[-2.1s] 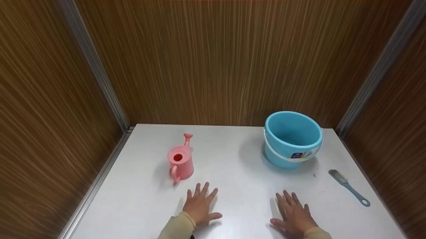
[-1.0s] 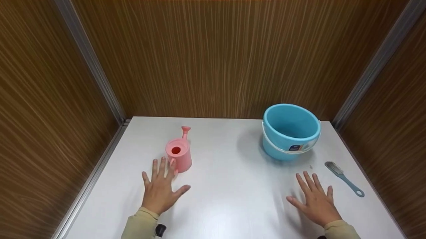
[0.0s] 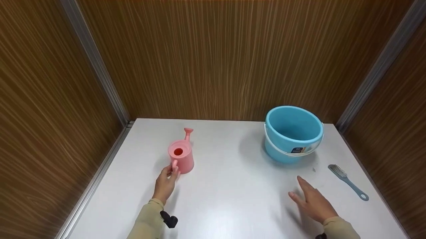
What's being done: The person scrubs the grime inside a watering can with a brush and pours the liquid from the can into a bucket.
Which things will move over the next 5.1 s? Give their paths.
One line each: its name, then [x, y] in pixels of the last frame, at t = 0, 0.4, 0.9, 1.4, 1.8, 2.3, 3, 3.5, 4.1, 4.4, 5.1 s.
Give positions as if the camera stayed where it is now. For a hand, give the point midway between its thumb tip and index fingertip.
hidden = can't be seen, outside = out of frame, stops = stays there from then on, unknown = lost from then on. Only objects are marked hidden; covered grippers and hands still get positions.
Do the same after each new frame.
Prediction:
pink watering can: [181, 157] [181, 156] [185, 156] [199, 160] [211, 164] [217, 166] [224, 173] [236, 181] [237, 182] [239, 183] [241, 184]
left hand: [179, 164] [181, 162] [183, 158] [197, 159] [208, 162] [213, 163] [220, 169] [230, 176] stops
right hand: [296, 182] [290, 180] [277, 175] [260, 168] [254, 162] [249, 159] [247, 157] [248, 161] [253, 166] [257, 168] [261, 175]

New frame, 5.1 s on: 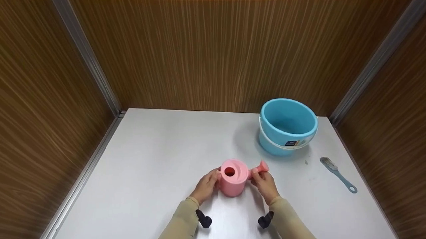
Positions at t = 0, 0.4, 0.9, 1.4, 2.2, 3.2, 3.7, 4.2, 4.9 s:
right hand: [255, 167] [257, 173] [258, 173] [261, 173] [321, 168] [351, 175] [346, 180] [347, 188] [341, 187]

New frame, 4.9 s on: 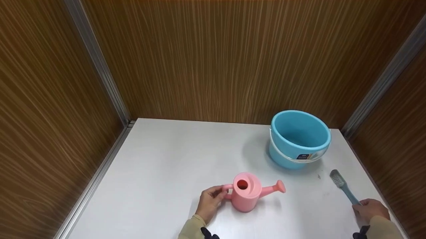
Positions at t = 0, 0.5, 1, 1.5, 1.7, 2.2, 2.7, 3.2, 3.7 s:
blue scrub brush: [346, 190] [350, 183] [351, 171] [334, 161] [327, 158] [301, 159] [282, 167] [274, 176] [272, 180]
right hand: [358, 204] [358, 194] [355, 184] [342, 174] [336, 173] [314, 172] [299, 175] [297, 175] [293, 178]

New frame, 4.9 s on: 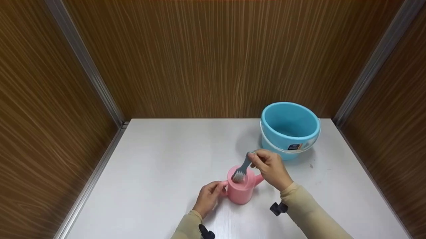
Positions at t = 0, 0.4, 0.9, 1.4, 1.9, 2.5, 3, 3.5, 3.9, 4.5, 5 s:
blue scrub brush: [245, 165] [240, 167] [238, 172] [237, 175] [235, 177] [237, 177] [238, 174] [238, 173] [236, 177] [233, 178] [233, 179]
right hand: [252, 156] [243, 158] [241, 166] [237, 167] [236, 166] [238, 164] [244, 159] [245, 157] [242, 165] [235, 172] [232, 168]

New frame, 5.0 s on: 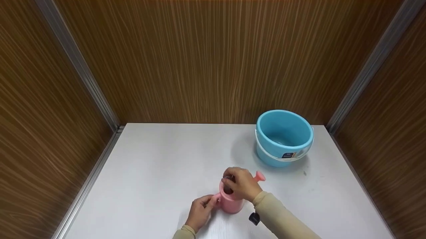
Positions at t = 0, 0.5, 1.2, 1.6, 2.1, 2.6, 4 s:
blue scrub brush: [228, 188] [231, 188] [236, 183] [235, 185] [234, 186] [234, 185] [239, 183]
right hand: [227, 177] [235, 180] [247, 170] [240, 175] [238, 178] [239, 176] [249, 170]

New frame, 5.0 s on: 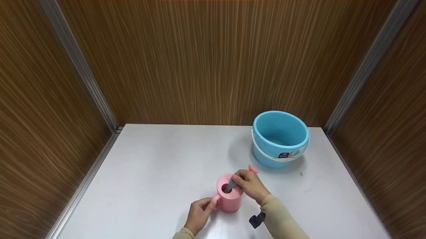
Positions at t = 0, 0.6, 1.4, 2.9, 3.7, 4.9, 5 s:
blue scrub brush: [230, 186] [230, 185] [235, 184] [232, 183] [238, 180] [232, 184] [232, 184]
left hand: [221, 197] [222, 200] [224, 203] [232, 203] stops
right hand: [236, 177] [236, 177] [245, 174] [238, 176] [252, 174] [240, 178] [240, 178]

